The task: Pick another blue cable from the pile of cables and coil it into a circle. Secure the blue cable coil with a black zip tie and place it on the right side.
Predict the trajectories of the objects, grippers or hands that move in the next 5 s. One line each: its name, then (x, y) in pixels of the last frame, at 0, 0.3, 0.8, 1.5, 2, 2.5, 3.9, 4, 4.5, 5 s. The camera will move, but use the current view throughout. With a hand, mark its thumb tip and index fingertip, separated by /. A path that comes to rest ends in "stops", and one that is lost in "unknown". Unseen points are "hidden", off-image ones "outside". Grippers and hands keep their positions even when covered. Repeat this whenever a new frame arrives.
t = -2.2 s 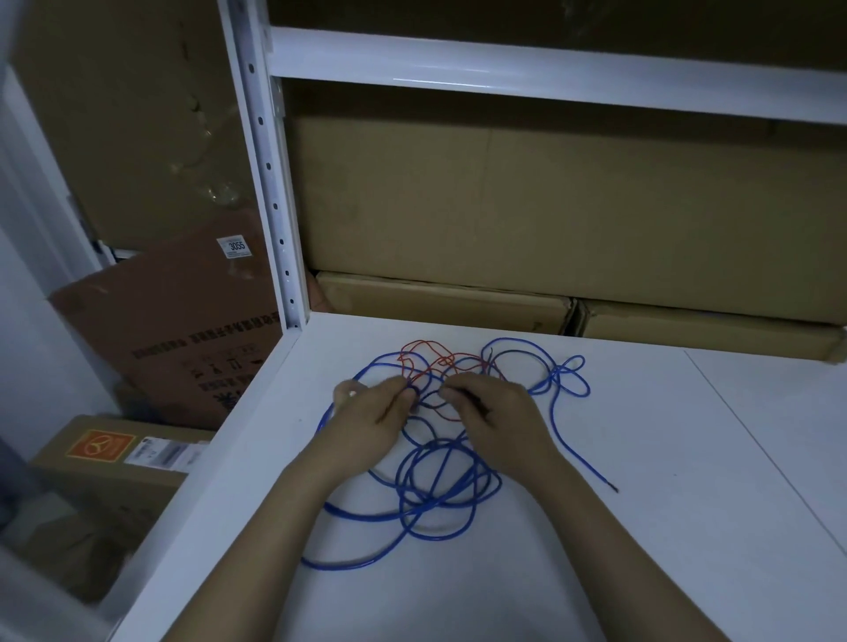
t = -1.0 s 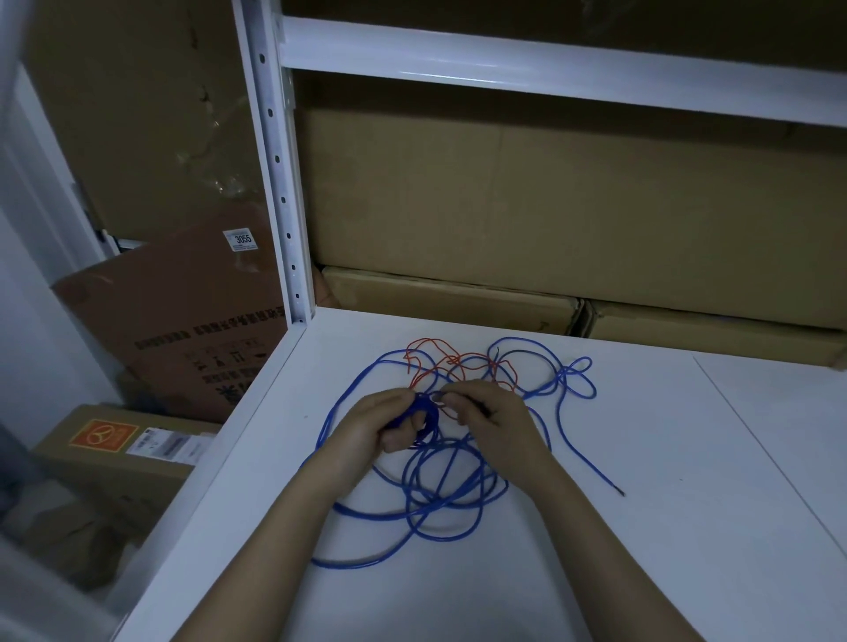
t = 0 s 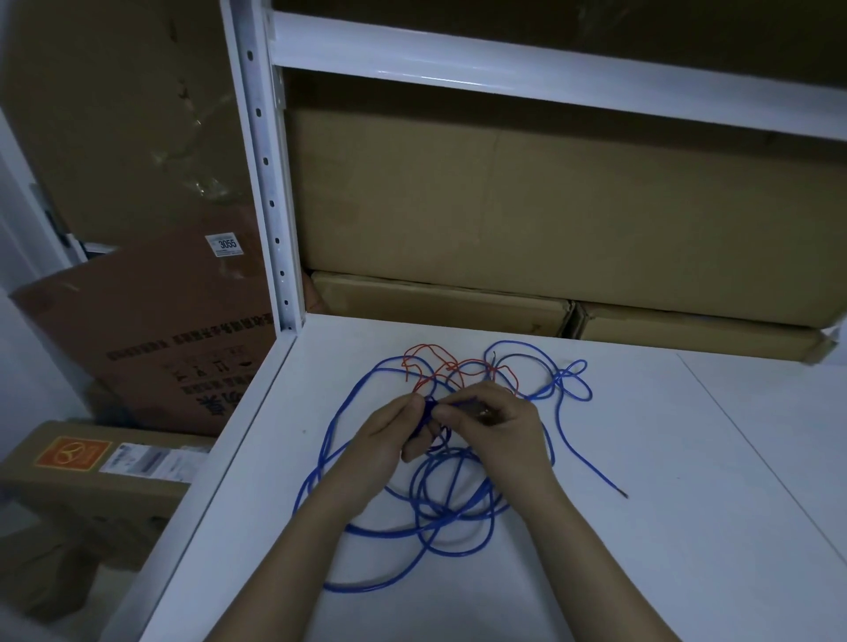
thin blue cable: (426, 416) (431, 418) (501, 427) outside outside outside outside outside outside outside
left hand: (420, 395)/(430, 430) (421, 395)/(439, 425) (495, 392)/(501, 402) outside outside outside outside outside outside outside
right hand: (436, 407)/(438, 406) (439, 397)/(439, 404) (510, 409)/(519, 420) outside outside outside outside outside outside outside

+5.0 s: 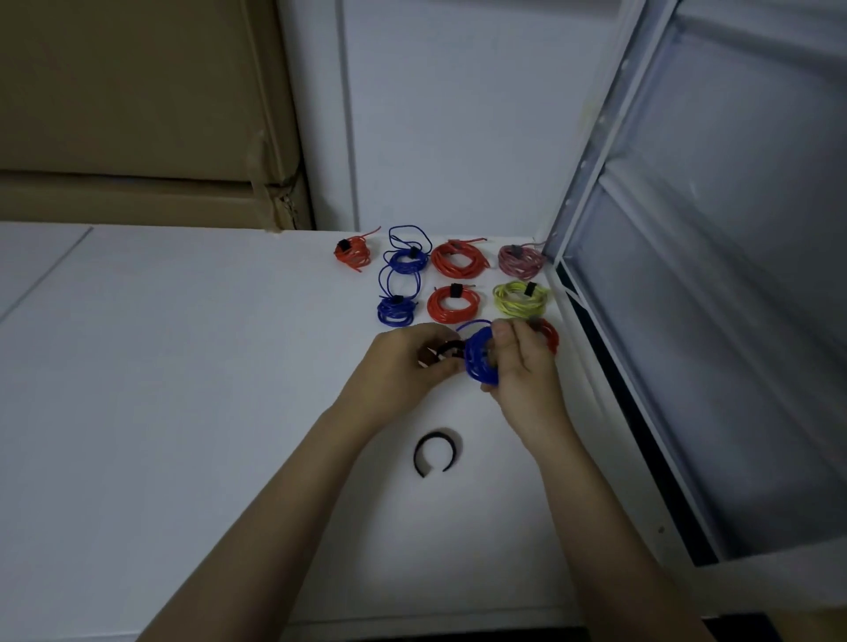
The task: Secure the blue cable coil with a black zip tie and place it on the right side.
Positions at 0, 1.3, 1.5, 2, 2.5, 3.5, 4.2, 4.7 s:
thin blue cable: (483, 355) (432, 334) (428, 339) (427, 344) (428, 347) (421, 347) (433, 356) (428, 357)
black strap tie: (441, 351) (415, 323) (409, 323) (404, 322) (418, 318) (426, 320) (439, 335) (443, 329)
left hand: (463, 360)/(466, 342) (405, 315)/(406, 329) (401, 314)/(403, 327) (397, 301)/(411, 321) (407, 325)/(420, 320) (411, 333)/(419, 315) (428, 345)/(436, 327) (427, 341)/(434, 328)
right hand: (497, 323)/(481, 331) (441, 306)/(428, 312) (435, 310)/(415, 308) (432, 314)/(415, 312) (429, 318)/(420, 317) (428, 331)/(421, 309) (443, 339)/(435, 324) (436, 331)/(432, 322)

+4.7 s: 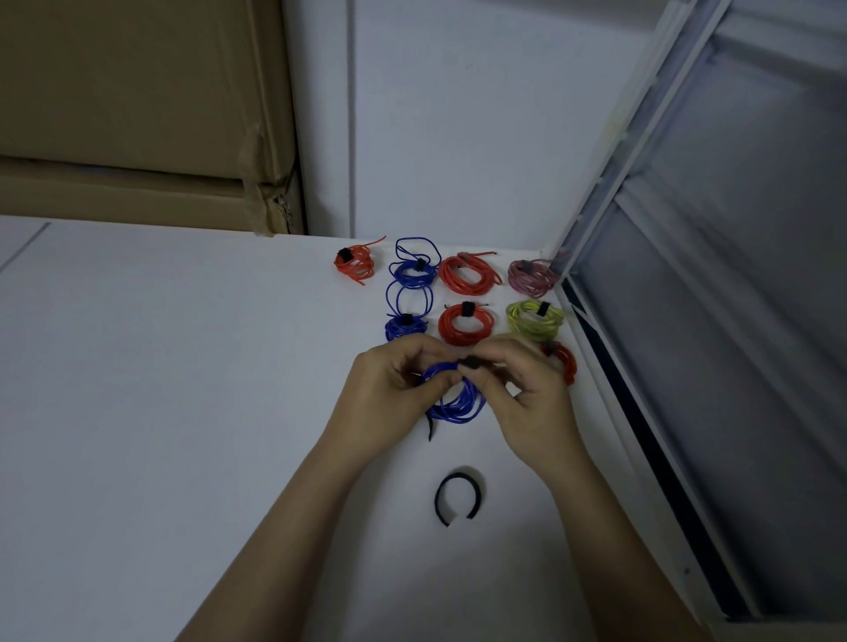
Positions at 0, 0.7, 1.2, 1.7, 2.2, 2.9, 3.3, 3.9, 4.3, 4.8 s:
thin blue cable: (454, 393) (448, 399) (445, 397) (449, 383) (467, 383) (461, 405) (465, 392) (452, 376) (456, 360) (335, 298)
black strap tie: (471, 363) (460, 378) (460, 376) (458, 359) (473, 356) (458, 377) (464, 365) (450, 350) (452, 335) (321, 280)
left hand: (452, 374)/(461, 362) (446, 372)/(456, 361) (442, 369)/(453, 355) (441, 356)/(448, 345) (461, 367)/(445, 352) (452, 362)/(458, 367) (455, 356)/(467, 354) (443, 357)/(449, 350) (446, 347)/(452, 329) (319, 286)/(320, 280)
right hand: (464, 365)/(458, 354) (469, 383)/(453, 367) (468, 388)/(450, 370) (449, 367)/(452, 338) (476, 367)/(470, 348) (456, 389)/(456, 381) (459, 369)/(458, 358) (463, 369)/(455, 334) (470, 342)/(458, 318) (454, 291)/(434, 308)

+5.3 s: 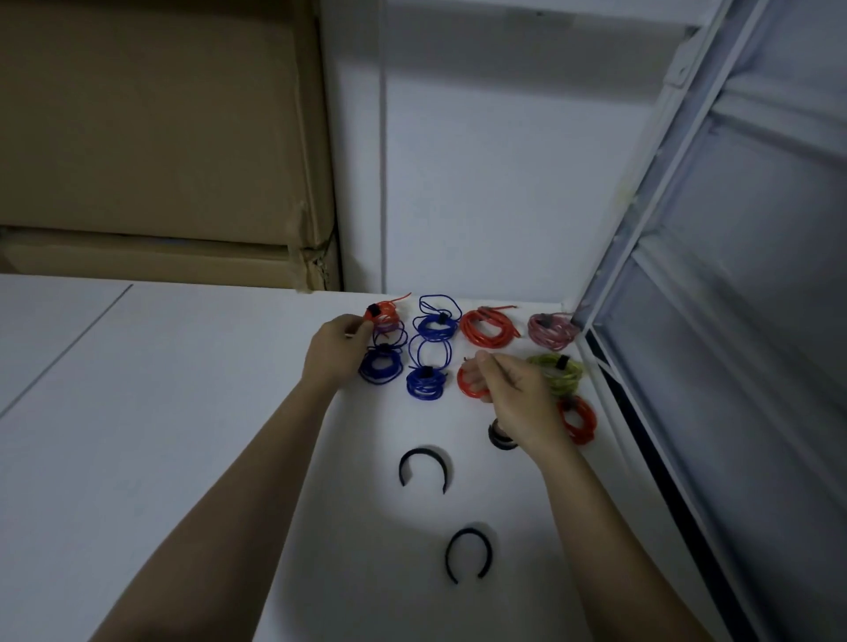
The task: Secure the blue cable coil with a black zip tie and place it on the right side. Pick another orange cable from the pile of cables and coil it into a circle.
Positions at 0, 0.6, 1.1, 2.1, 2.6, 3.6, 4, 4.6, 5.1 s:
left hand: (366, 322)/(367, 323) (194, 342)/(172, 316) outside outside outside outside outside outside outside
right hand: (481, 356)/(464, 371) (297, 331)/(287, 318) outside outside outside outside outside outside outside

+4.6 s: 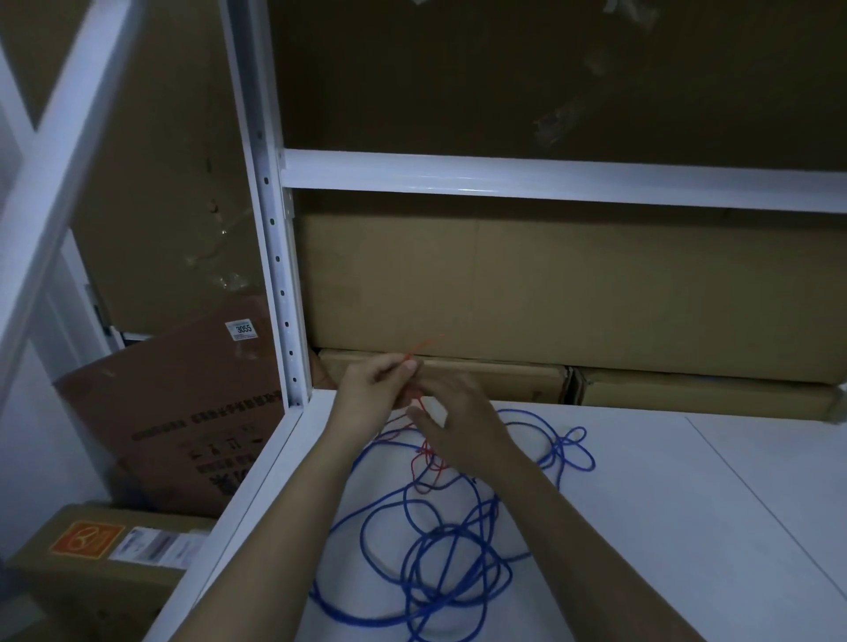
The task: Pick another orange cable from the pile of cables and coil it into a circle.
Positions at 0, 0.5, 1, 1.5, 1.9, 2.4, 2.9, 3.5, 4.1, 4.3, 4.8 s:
thin orange cable: (426, 443) (479, 439) (470, 447) (459, 450) (419, 402) (387, 444) (423, 467) (421, 465) (441, 473) (436, 470) (407, 436)
left hand: (409, 363)/(421, 362) (412, 381)/(413, 361) (355, 342)/(355, 367) (388, 354)/(390, 377) (360, 343)/(386, 357) (366, 376)/(386, 378) (403, 452)/(421, 476) (361, 413)/(378, 429) (421, 481)/(422, 513) (403, 438)/(404, 475) (360, 396)/(370, 428)
right hand: (409, 406)/(399, 384) (444, 376)/(432, 379) (474, 412)/(462, 411) (430, 411)/(437, 369) (422, 402)/(415, 417) (404, 460)/(400, 457) (425, 412)/(427, 412) (393, 499)/(385, 483) (445, 477)/(439, 460) (458, 456)/(455, 447) (479, 404)/(489, 396)

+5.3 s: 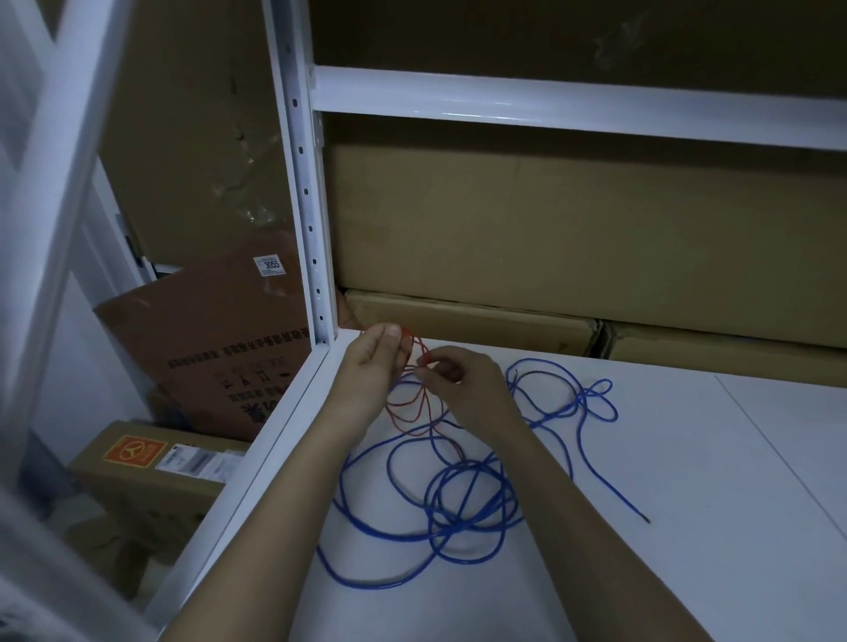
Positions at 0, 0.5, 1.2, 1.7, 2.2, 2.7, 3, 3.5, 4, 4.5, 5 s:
thin orange cable: (416, 387) (410, 307) (422, 340) (402, 352) (318, 341) (383, 343) (404, 340) (402, 352) (413, 385) (429, 350) (403, 356)
left hand: (391, 323)/(396, 353) (328, 291)/(345, 321) (338, 304)/(355, 332) (368, 306)/(376, 337) (284, 288)/(308, 306) (356, 293)/(366, 322) (322, 294)/(337, 319) (353, 306)/(366, 332) (379, 322)/(386, 352) (354, 315)/(370, 336) (311, 314)/(331, 329)
right hand: (417, 368)/(416, 361) (501, 292)/(495, 282) (491, 335)/(485, 349) (422, 355)/(422, 317) (520, 350)/(516, 355) (415, 331)/(408, 319) (488, 325)/(484, 339) (518, 332)/(514, 316) (420, 346)/(413, 336) (504, 327)/(504, 320) (505, 340)/(511, 341)

